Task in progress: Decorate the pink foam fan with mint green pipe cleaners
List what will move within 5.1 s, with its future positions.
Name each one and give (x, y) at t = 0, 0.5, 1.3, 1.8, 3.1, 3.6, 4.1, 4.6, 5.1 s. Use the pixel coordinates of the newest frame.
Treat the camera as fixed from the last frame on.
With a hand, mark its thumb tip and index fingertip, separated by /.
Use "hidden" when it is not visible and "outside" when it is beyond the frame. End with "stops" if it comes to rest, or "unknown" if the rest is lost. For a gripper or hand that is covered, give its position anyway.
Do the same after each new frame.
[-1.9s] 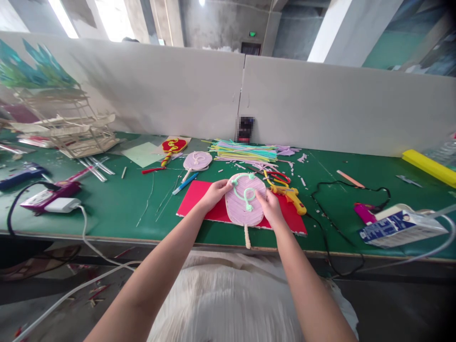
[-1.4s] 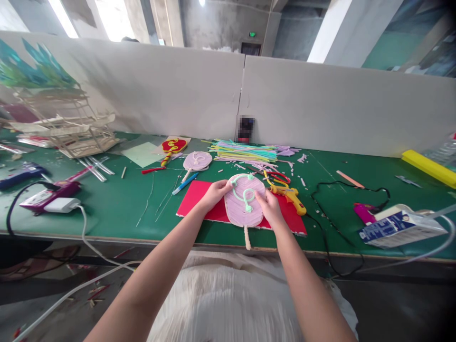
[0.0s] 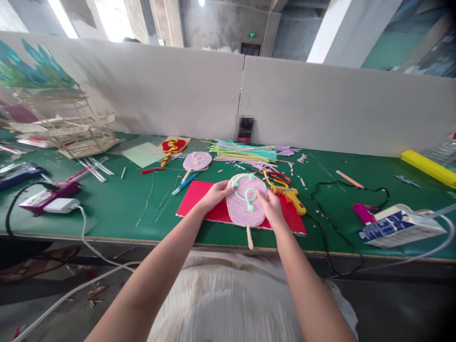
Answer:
mint green pipe cleaner swirl: (248, 193) (248, 193) (248, 194) (248, 192) (244, 200) stops
left hand: (236, 188)/(238, 187) (234, 188)/(238, 183) (236, 187)/(238, 187) (238, 191)/(238, 185) (235, 192)/(234, 181) (234, 194)/(234, 182) (235, 192)/(240, 190) (228, 186)/(227, 191) (227, 190)/(230, 185)
right hand: (257, 191)/(255, 189) (258, 191)/(256, 190) (257, 192)/(255, 190) (258, 191)/(257, 191) (251, 196)/(253, 197) (246, 196)/(248, 197) (249, 195)/(252, 197) (249, 197)/(254, 201) (252, 195)/(256, 199)

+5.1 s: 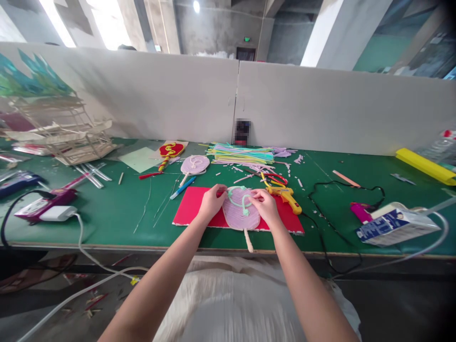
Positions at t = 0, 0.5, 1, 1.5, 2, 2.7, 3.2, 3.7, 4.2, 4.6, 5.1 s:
left hand: (225, 193)/(227, 188) (224, 186)/(221, 179) (226, 186)/(228, 184) (229, 187)/(229, 184) (229, 188)/(228, 188) (229, 189)/(229, 186) (228, 190)/(230, 190) (219, 184)/(222, 186) (220, 185)/(219, 195) (215, 186)/(216, 178) (233, 192)/(233, 189)
right hand: (250, 198)/(254, 201) (257, 188)/(255, 185) (256, 190)/(257, 186) (256, 189)/(257, 186) (256, 190)/(256, 186) (256, 189)/(255, 186) (255, 190)/(254, 187) (256, 190)/(255, 186) (258, 188)/(258, 185) (259, 188)/(258, 185) (255, 189)/(254, 186)

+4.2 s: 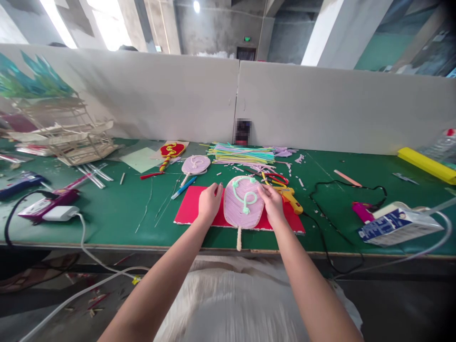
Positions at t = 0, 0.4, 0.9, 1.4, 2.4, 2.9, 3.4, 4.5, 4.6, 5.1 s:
mint green pipe cleaner swirl: (247, 196) (247, 196) (243, 198) (241, 198) (241, 192) (242, 194) (243, 197) (241, 202) stops
left hand: (221, 186)/(220, 195) (216, 186)/(217, 179) (234, 192)/(234, 189) (234, 192)/(233, 188) (234, 194)/(233, 184) (236, 196)/(234, 185) (237, 196)/(235, 185) (244, 222)/(245, 205) stops
right hand: (259, 188)/(259, 185) (260, 188)/(259, 185) (256, 189)/(255, 186) (250, 194)/(249, 186) (251, 193)/(255, 180) (251, 193)/(255, 182) (250, 194)/(255, 182) (254, 193)/(253, 190) (258, 192)/(254, 190) (251, 205)/(243, 200)

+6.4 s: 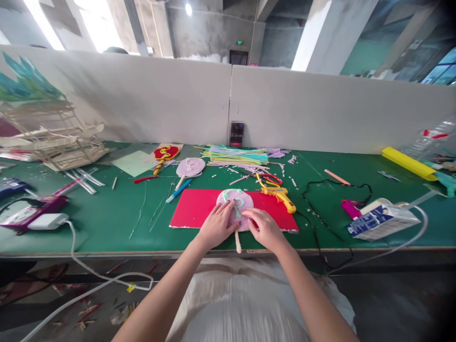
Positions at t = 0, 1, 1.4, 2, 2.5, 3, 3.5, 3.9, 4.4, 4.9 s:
yellow hot glue gun: (281, 195) (281, 195) (282, 193) (260, 194) (253, 196) stops
left hand: (239, 224)/(238, 203) (223, 209)/(217, 211) (222, 193)/(222, 194) (225, 208)/(229, 207) stops
right hand: (251, 221)/(241, 214) (279, 202)/(287, 203) (280, 201)/(289, 201) (266, 206)/(270, 194) (259, 207)/(260, 195) stops

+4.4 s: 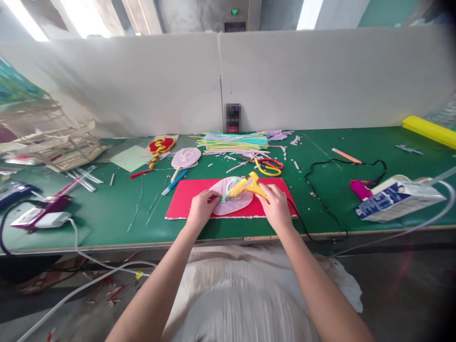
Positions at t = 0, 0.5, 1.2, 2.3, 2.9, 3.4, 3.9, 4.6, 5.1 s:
yellow hot glue gun: (250, 184) (251, 183) (252, 182) (260, 176) (279, 176) (289, 182) (289, 186) stops
right hand: (258, 194)/(257, 184) (258, 193)/(257, 182) (260, 192)/(259, 182) (259, 191)/(268, 179) (273, 186)/(283, 183) (283, 185)/(294, 186) (236, 201)/(228, 199) (234, 205)/(225, 201) (233, 205)/(227, 202)

